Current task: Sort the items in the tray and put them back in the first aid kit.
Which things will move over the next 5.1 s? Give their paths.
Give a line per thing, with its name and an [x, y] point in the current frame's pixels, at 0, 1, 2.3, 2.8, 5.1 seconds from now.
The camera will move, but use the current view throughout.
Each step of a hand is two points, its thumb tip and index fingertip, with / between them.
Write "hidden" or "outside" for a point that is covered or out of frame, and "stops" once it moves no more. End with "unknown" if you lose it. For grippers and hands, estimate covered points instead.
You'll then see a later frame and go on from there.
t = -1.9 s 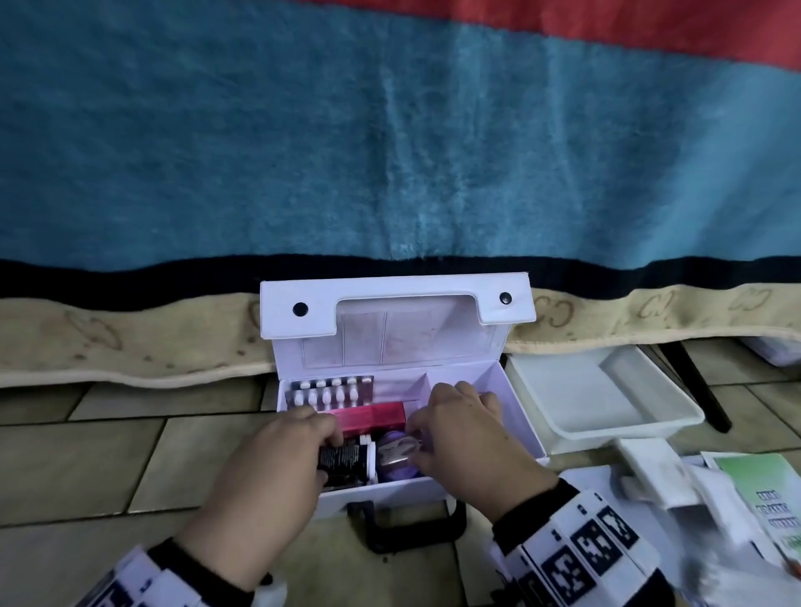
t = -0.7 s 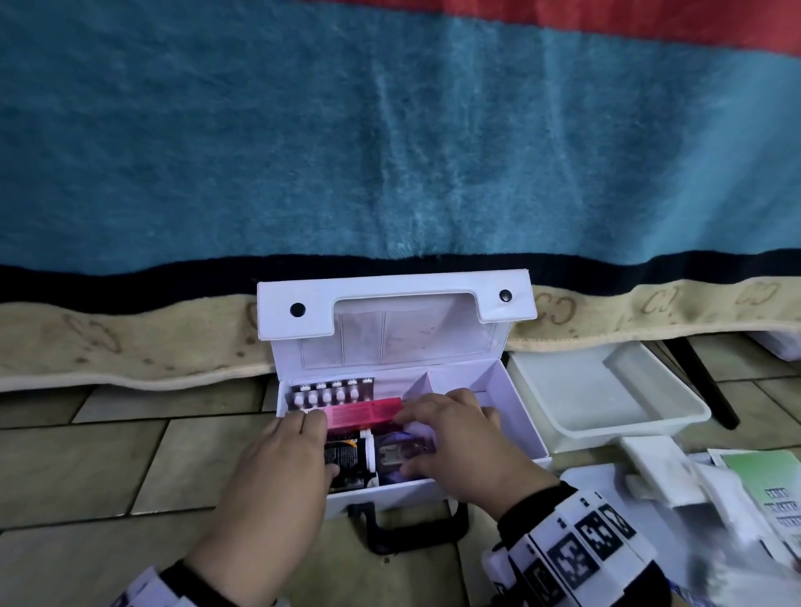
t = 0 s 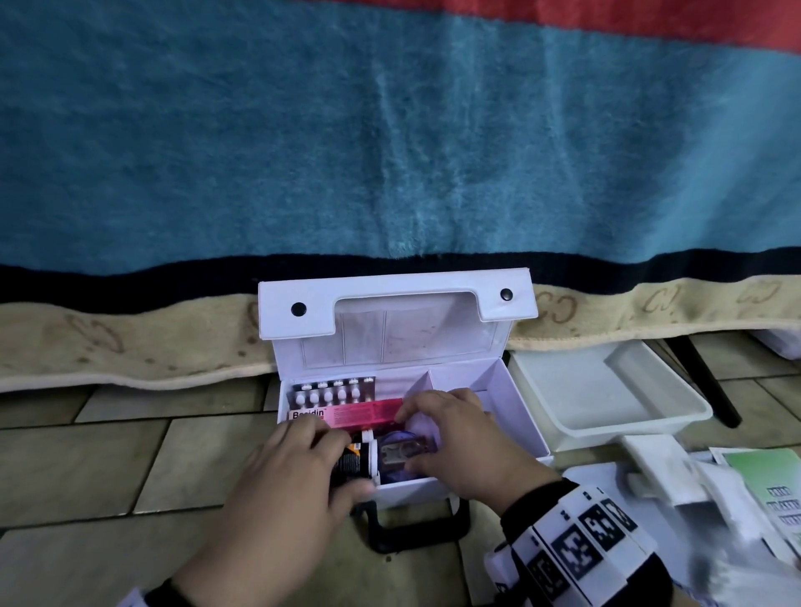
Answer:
flat white gauze pad: [665, 468] [665, 468] [713, 474] [577, 385] [464, 410]
soft white gauze packet: [733, 501] [733, 501] [795, 467] [730, 402] hidden
left hand: [374, 495]/[348, 469] [381, 517]/[364, 454] [665, 517]/[701, 538] [561, 445]/[576, 440] unknown
right hand: [403, 464]/[390, 415] [448, 431]/[442, 396] [775, 545]/[773, 522] [720, 495]/[682, 386] unknown

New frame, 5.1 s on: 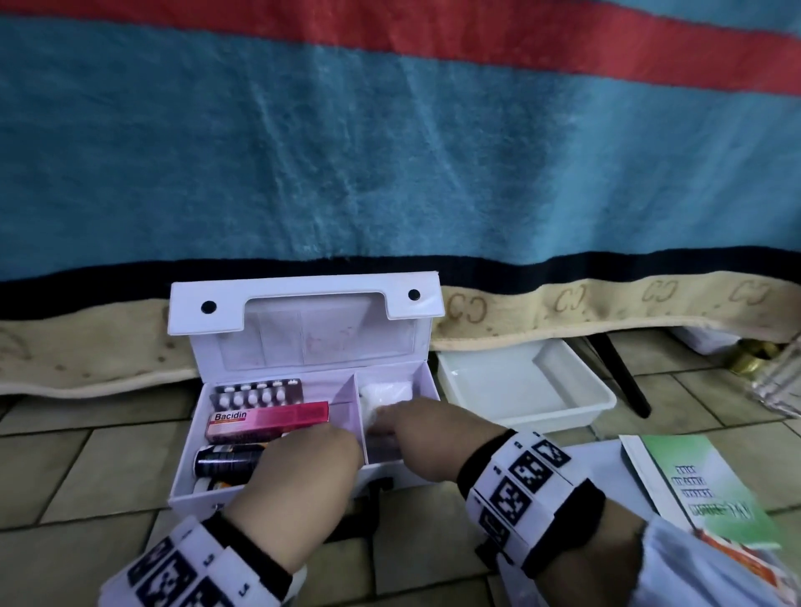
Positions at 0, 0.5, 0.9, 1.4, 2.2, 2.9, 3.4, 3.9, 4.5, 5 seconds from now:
crepe bandage with blue label: [588, 592] [588, 592] outside [544, 491] [415, 446] [423, 437] [414, 443] [404, 448] stops
short white gauze roll: [564, 474] [564, 474] [564, 474] [564, 474] [564, 474] [564, 474] [564, 474] [573, 475] [502, 426] [343, 397]
long white gauze roll: hidden outside outside outside outside outside outside outside [534, 536] [394, 404]

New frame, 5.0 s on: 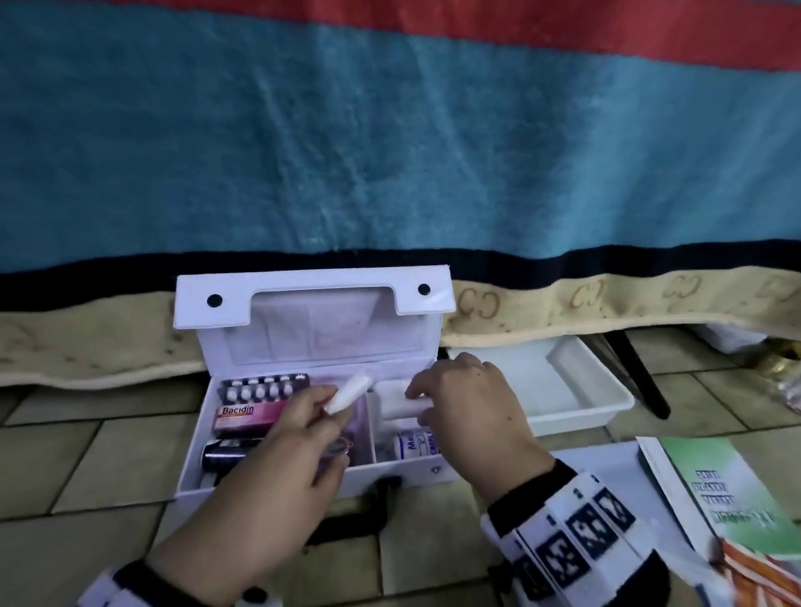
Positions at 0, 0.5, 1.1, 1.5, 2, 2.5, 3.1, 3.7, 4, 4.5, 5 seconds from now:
short white gauze roll: [348, 393] [355, 393] [368, 394] [395, 397] [390, 406] [386, 409] [392, 414] stops
long white gauze roll: [400, 400] [390, 429] [397, 427] stops
white cotton in clear bag: [737, 590] [737, 590] [737, 590] [737, 590] [737, 590] [737, 590] [737, 590] [737, 590] [647, 581] [593, 554] [400, 394]
left hand: [356, 452]/[371, 406] [365, 443]/[376, 399] [374, 437]/[387, 407] [384, 428]/[417, 408] [355, 475]/[352, 478] [348, 472]/[347, 471] [325, 464]/[334, 460] [317, 493]/[322, 481] [321, 492]/[327, 485] [333, 477]/[340, 484] [336, 458]/[343, 449]
right hand: [425, 407]/[398, 387] [414, 417]/[390, 416] [407, 396]/[393, 351] [398, 404]/[386, 390] [400, 399]/[382, 391] [404, 412]/[374, 409] [582, 450]/[557, 419] outside/[647, 580] outside/[572, 559] [607, 548]/[550, 496] [438, 375]/[407, 358]

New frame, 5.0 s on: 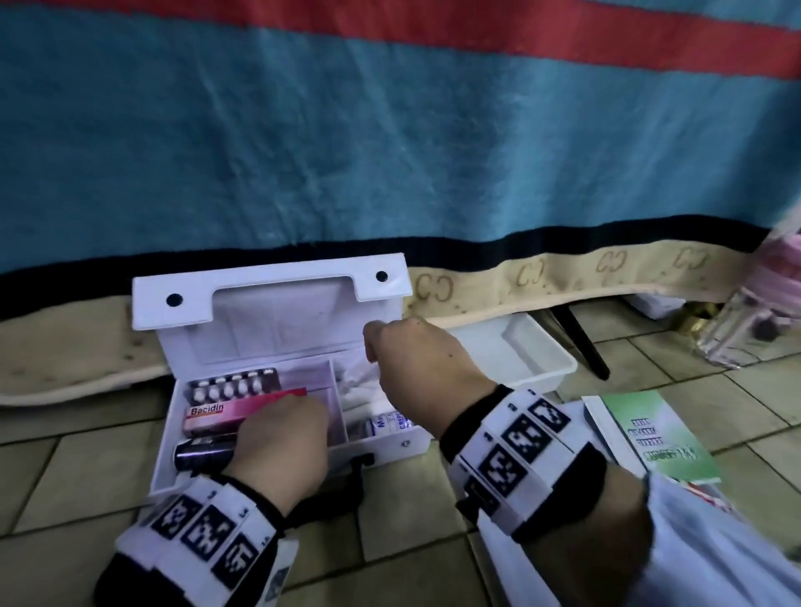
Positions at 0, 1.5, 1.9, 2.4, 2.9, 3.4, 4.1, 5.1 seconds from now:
green first aid guide: [656, 434] [656, 434] [656, 434] [660, 424] [657, 314] [374, 362] [234, 218] [211, 311]
white printed card: [612, 434] [612, 434] [612, 434] [617, 429] [581, 328] [274, 341] [202, 372] [193, 412]
white first aid kit lid: [275, 313] [275, 313] [275, 313] [275, 313] [275, 313] [275, 313] [300, 296] [290, 299]
left hand: [308, 443]/[314, 435] [360, 460]/[329, 425] [594, 426]/[581, 426] [640, 441]/[621, 396] [584, 318]/[602, 310] [247, 327]/[254, 326] [171, 346]/[175, 340] [154, 373]/[166, 382]
right hand: [398, 353]/[369, 341] [641, 439]/[618, 413] [744, 449]/[737, 435] [670, 434]/[686, 431] [658, 330]/[674, 340] [382, 352]/[375, 352] [260, 226]/[249, 220] [252, 289]/[225, 291]

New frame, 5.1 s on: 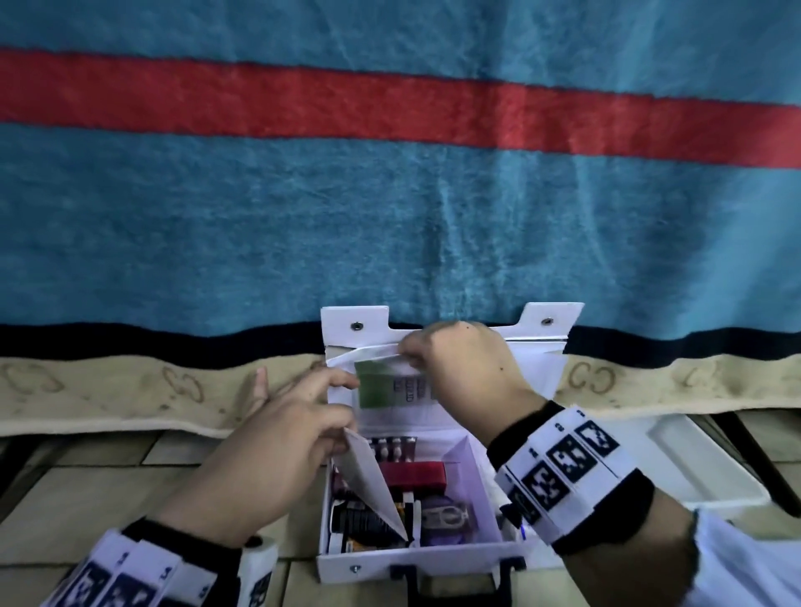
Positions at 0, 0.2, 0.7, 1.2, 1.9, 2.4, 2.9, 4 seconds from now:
green first aid guide: [394, 383] [396, 393] [392, 403] [389, 403] [399, 399] stops
white printed card: [368, 481] [369, 480] [372, 475] [375, 475] [387, 408] [463, 337] [493, 353] [487, 393]
white first aid kit lid: [448, 373] [448, 376] [446, 378] [446, 377] [446, 367] [446, 384] [435, 369] [432, 377]
left hand: [339, 434]/[357, 449] [338, 434]/[357, 451] [350, 434]/[364, 446] [354, 434]/[365, 451] [360, 384]/[362, 382] [358, 422]/[377, 369] [326, 458]/[378, 389] [342, 426]/[385, 376]
right hand: [430, 365]/[405, 363] [436, 380]/[433, 383] [422, 377]/[392, 374] [417, 375]/[387, 373] [455, 424]/[440, 387] [501, 331]/[482, 318] [549, 334]/[495, 323] [532, 366]/[520, 383]

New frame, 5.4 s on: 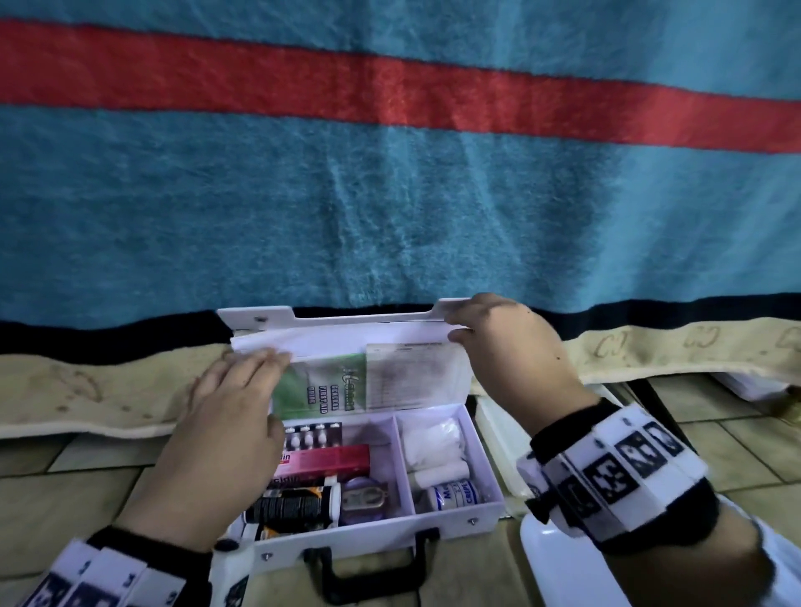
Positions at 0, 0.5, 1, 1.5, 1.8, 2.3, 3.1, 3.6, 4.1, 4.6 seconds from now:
pile of orange plasters: hidden outside outside [630, 559] [603, 545] [595, 572] [595, 572] [595, 572] hidden hidden
orange wrapped plaster: hidden hidden hidden hidden hidden [618, 527] [586, 448] [402, 338] [372, 364] [359, 383]
left hand: [272, 419]/[291, 350] [453, 525]/[480, 531] [425, 517]/[481, 513] [419, 514]/[472, 501] [432, 517]/[488, 497] [440, 499]/[471, 517] [406, 526]/[418, 513] [321, 529]/[313, 540] [322, 527]/[316, 529] [324, 527]/[312, 533]
right hand: [452, 331]/[435, 319] outside outside/[651, 557] outside outside/[624, 546] [637, 538]/[627, 518] [597, 426]/[593, 428] [413, 326]/[415, 329] [368, 354]/[365, 352] [366, 362]/[342, 365]

